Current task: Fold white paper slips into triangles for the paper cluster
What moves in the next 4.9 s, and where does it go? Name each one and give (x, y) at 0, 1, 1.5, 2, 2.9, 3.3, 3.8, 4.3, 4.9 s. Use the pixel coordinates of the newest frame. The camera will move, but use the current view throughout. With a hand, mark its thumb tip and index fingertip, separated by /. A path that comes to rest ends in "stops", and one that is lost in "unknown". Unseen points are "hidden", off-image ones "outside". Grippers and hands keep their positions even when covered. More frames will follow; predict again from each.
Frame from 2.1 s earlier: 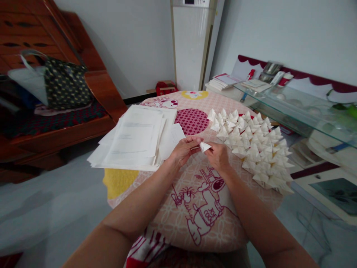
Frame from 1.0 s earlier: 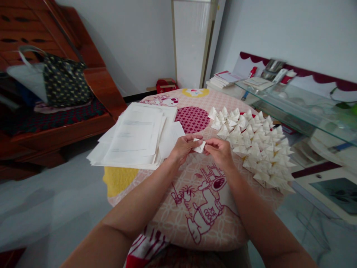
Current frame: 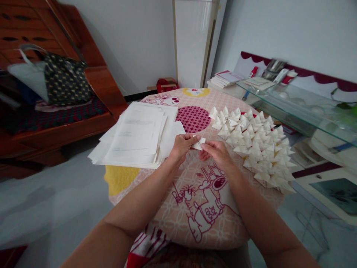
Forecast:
small folded white paper: (199, 144) (201, 142) (200, 143) (199, 150) (202, 152) (203, 156) stops
left hand: (204, 136)/(199, 142) (206, 146)/(203, 142) (203, 141)/(202, 137) (206, 142)/(197, 148) (201, 151)/(203, 148) (198, 152)/(201, 150) (197, 158)/(202, 156) (199, 157)/(201, 160) (198, 152)/(193, 156)
right hand: (199, 145)/(201, 150) (201, 147)/(204, 153) (202, 147)/(204, 154) (200, 152)/(205, 158) (204, 151)/(207, 153) (206, 152)/(209, 158) (209, 159)/(204, 156) (209, 158)/(209, 164) (208, 154)/(210, 158)

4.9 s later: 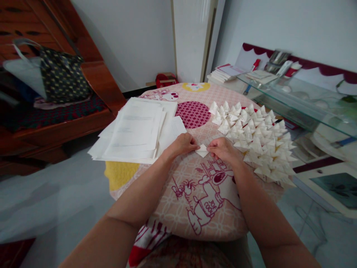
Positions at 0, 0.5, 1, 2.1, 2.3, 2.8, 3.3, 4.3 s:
small folded white paper: (202, 151) (202, 151) (203, 151) (202, 151) (203, 150) (203, 151) (204, 150) (206, 142)
left hand: (198, 147)/(193, 152) (195, 151)/(194, 152) (195, 151)/(194, 153) (196, 148)/(193, 151) (197, 149)/(198, 146) (200, 150)/(199, 145) (203, 148)/(199, 146) (208, 141)/(200, 138)

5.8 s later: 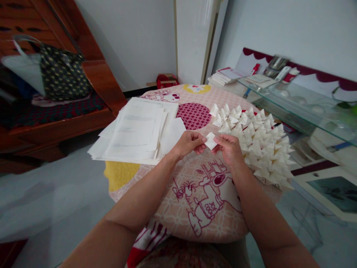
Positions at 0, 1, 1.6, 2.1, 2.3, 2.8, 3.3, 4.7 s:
small folded white paper: (210, 141) (211, 140) (207, 144) (207, 138) (207, 138) (202, 143) (202, 149) (202, 150)
left hand: (210, 138)/(204, 145) (208, 137)/(203, 144) (208, 139)/(203, 144) (208, 134)/(202, 139) (206, 134)/(202, 138) (202, 141)/(201, 135) (200, 148)/(205, 143) (196, 151)/(197, 153)
right hand: (214, 138)/(215, 144) (214, 138)/(215, 144) (207, 143)/(209, 148) (205, 143)/(208, 149) (208, 142)/(210, 150) (210, 145)/(203, 145) (208, 152)/(207, 155) (206, 151)/(204, 155)

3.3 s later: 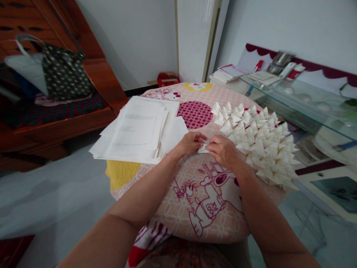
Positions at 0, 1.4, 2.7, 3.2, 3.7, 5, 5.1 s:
left hand: (202, 146)/(207, 141) (197, 150)/(199, 152) (197, 148)/(196, 151) (197, 148)/(202, 147) (197, 149)/(202, 147) (205, 147)/(199, 148) (205, 147)/(198, 148)
right hand: (210, 151)/(208, 153) (208, 150)/(206, 154) (207, 147)/(205, 149) (207, 147)/(206, 148) (212, 148)/(210, 148) (205, 143)/(210, 148) (204, 143)/(210, 148)

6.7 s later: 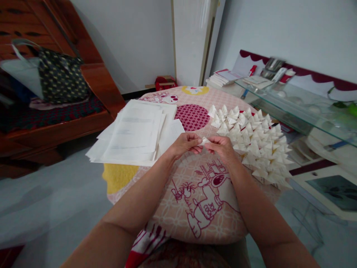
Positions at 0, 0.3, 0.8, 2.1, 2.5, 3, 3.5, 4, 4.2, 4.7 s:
small folded white paper: (205, 141) (205, 140) (203, 143) (201, 148) (200, 149) (201, 145) (201, 137) stops
left hand: (207, 140)/(201, 144) (206, 141)/(202, 143) (203, 145)/(201, 141) (198, 145)/(200, 146) (196, 145)/(198, 146) (196, 143)/(197, 144) (196, 135)/(193, 134) (197, 139)/(195, 136) (198, 139)/(196, 137) (198, 144)/(198, 138)
right hand: (204, 144)/(205, 146) (203, 147)/(202, 141) (203, 146)/(202, 139) (203, 148)/(202, 148) (202, 146)/(200, 149) (207, 144)/(208, 144) (210, 141)/(210, 140) (208, 140)/(208, 140) stops

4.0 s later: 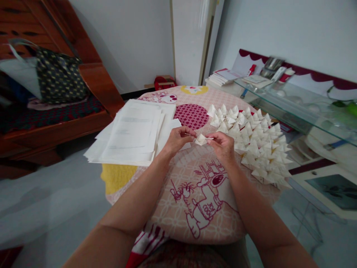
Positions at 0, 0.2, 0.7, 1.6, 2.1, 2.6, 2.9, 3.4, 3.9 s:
left hand: (196, 139)/(194, 136) (197, 138)/(195, 137) (197, 144)/(198, 138) (195, 142)/(197, 137) (193, 143)/(195, 147) (190, 139)/(195, 142) (188, 140)/(193, 141) (193, 138)/(197, 140) (192, 137)/(195, 141)

